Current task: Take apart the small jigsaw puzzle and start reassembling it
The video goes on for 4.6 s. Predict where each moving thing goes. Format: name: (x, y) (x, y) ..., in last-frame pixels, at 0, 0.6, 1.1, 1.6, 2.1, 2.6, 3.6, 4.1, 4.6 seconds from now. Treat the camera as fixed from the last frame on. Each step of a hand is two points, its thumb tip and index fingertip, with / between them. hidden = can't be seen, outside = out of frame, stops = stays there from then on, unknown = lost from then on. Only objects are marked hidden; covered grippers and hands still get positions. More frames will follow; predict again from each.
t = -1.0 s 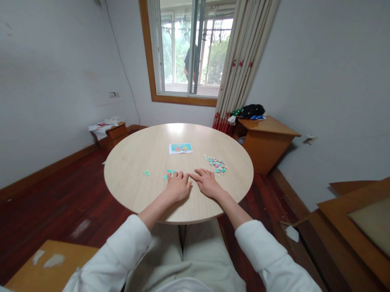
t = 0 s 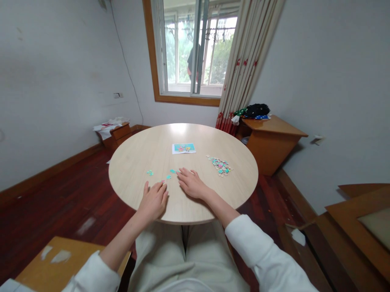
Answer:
joined teal puzzle pieces: (173, 171) hidden hidden (175, 180) stops
teal puzzle piece: (169, 177) (171, 187) (169, 188) (169, 188) (169, 188) (165, 186) (154, 169) stops
left hand: (165, 192)/(168, 186) (166, 177)/(170, 175) (175, 165)/(178, 165) (165, 197)/(175, 191) (156, 191)/(164, 192) (159, 195)/(166, 188) (154, 171)/(155, 172) (162, 179)/(165, 181) (150, 168)/(151, 167)
right hand: (180, 182)/(175, 174) (170, 194)/(170, 182) (171, 193)/(170, 182) (183, 186)/(176, 175) (181, 187)/(175, 181) (181, 188)/(174, 183) (181, 189)/(175, 184) (188, 185)/(181, 174) (187, 185)/(181, 175)

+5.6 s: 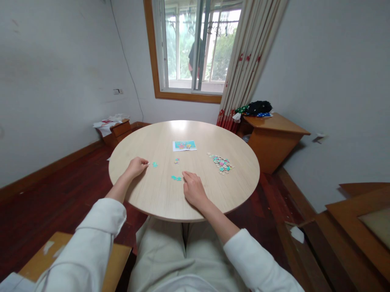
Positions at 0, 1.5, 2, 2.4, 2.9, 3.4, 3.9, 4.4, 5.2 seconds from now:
teal puzzle piece: hidden hidden hidden hidden hidden (218, 166) (188, 170) (185, 171) (173, 182)
left hand: (148, 165)/(149, 164) (147, 162)/(149, 163) (167, 177)/(171, 178) (177, 187)/(180, 178) (179, 187)/(179, 178) (177, 186)/(178, 179) (176, 185)/(179, 183) (182, 184)/(183, 175) (171, 184)/(173, 179)
right hand: (187, 184)/(180, 173) (186, 184)/(180, 174) (185, 185)/(179, 180) (196, 181)/(189, 174) (222, 176)/(218, 173) (219, 170)/(217, 167) (189, 171)/(186, 169) (213, 170)/(206, 166) (206, 170)/(206, 173)

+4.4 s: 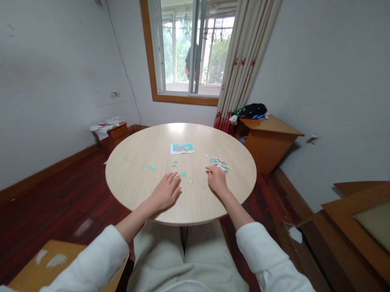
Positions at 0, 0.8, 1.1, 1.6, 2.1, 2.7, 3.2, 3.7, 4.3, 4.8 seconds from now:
joined teal puzzle pieces: hidden hidden hidden hidden (167, 181) (161, 182) (155, 180) (148, 180) (141, 179) (141, 179)
teal puzzle piece: (183, 174) (171, 185) (144, 183) stops
teal puzzle piece: hidden hidden (200, 170) (199, 170) (172, 181) hidden hidden hidden hidden hidden
left hand: (180, 187)/(181, 178) (169, 187)/(171, 182) (169, 185)/(172, 182) (166, 184)/(169, 182) (160, 183)/(164, 175) (176, 195)/(176, 184) (165, 194)/(166, 183) (148, 190)/(149, 179) (175, 178)/(175, 168) (178, 172)/(177, 166)
right hand: (211, 173)/(204, 169) (204, 173)/(204, 175) (200, 167)/(200, 169) (205, 172)/(200, 170) (176, 183)/(174, 188) (206, 175)/(197, 171) (203, 178)/(195, 174) (195, 182)/(188, 178) (191, 172)/(188, 167) (190, 172)/(186, 166)

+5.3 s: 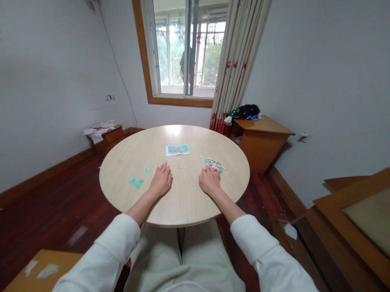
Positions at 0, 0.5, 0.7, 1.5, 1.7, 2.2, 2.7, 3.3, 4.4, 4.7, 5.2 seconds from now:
teal patterned puzzle piece: hidden (197, 170) (199, 175) (197, 185) (190, 177) (186, 178) (182, 177) (179, 177) hidden hidden hidden
light teal puzzle piece: hidden hidden hidden hidden hidden hidden (207, 174) (200, 173) (193, 178) (194, 179) hidden
left hand: (171, 174)/(170, 167) (174, 175)/(176, 176) (176, 177)/(179, 177) (191, 181)/(193, 181) (190, 173)/(191, 177) (189, 178)/(186, 177) (181, 178)/(183, 177) (177, 178)/(180, 180) (141, 177)/(141, 177) (162, 177)/(164, 179) (197, 190)/(197, 183)
right hand: (202, 174)/(202, 172) (199, 170)/(195, 168) (201, 168)/(196, 165) (198, 186)/(197, 185) (193, 177)/(191, 178) (209, 174)/(203, 171) (207, 173)/(205, 175) (202, 176)/(198, 173) (196, 180)/(191, 180) (203, 175)/(196, 170) (213, 174)/(207, 170)

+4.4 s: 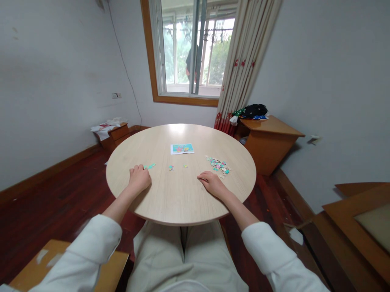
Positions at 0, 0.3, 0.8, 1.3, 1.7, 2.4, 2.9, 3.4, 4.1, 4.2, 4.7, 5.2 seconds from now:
teal and green puzzle piece: hidden hidden hidden hidden hidden (201, 178) (190, 182) (189, 176) (187, 168) stops
left hand: (146, 174)/(146, 174) (167, 176)/(168, 177) (202, 189)/(202, 182) (160, 178)/(158, 177) (156, 173)/(154, 173) (194, 180)/(194, 178) (186, 181)/(189, 185) (184, 179)/(185, 177) (202, 183)/(204, 184) (210, 186)/(211, 184) (193, 191)/(197, 188) (180, 188)/(185, 188)
right hand: (200, 180)/(196, 179) (208, 175)/(200, 170) (217, 174)/(212, 170) (215, 175)/(209, 173) (215, 173)/(212, 172) (212, 172)/(208, 164) (222, 175)/(219, 176) (217, 177)/(215, 179) (213, 175)/(212, 176) (219, 171)/(217, 172) (220, 177)/(218, 178) (216, 177)/(214, 180)

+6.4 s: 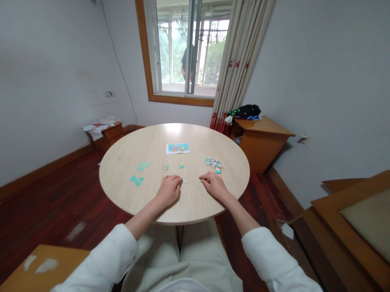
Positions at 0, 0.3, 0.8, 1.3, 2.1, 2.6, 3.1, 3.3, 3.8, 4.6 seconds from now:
pale green puzzle piece: (200, 178) (199, 179) (191, 192) hidden hidden (141, 181) stops
teal puzzle piece: (218, 172) (218, 172) (218, 172) (218, 172) (217, 168) (211, 172) (205, 176) (202, 178) (201, 180) (198, 182)
left hand: (177, 184)/(184, 182) (177, 184)/(182, 183) (185, 198)/(191, 197) (154, 189)/(153, 192) (145, 187)/(151, 183) (168, 188)/(175, 184) (169, 189)/(176, 185) (173, 189)/(179, 186) (193, 181)/(195, 185) (176, 183)/(178, 182)
right hand: (202, 180)/(199, 179) (203, 181)/(197, 181) (191, 194)/(192, 191) (193, 191)/(193, 190) (217, 170)/(216, 168) (216, 169)/(213, 170) (206, 176)/(203, 176) (205, 178)/(201, 178) (195, 183)/(195, 185) (203, 182)/(195, 180)

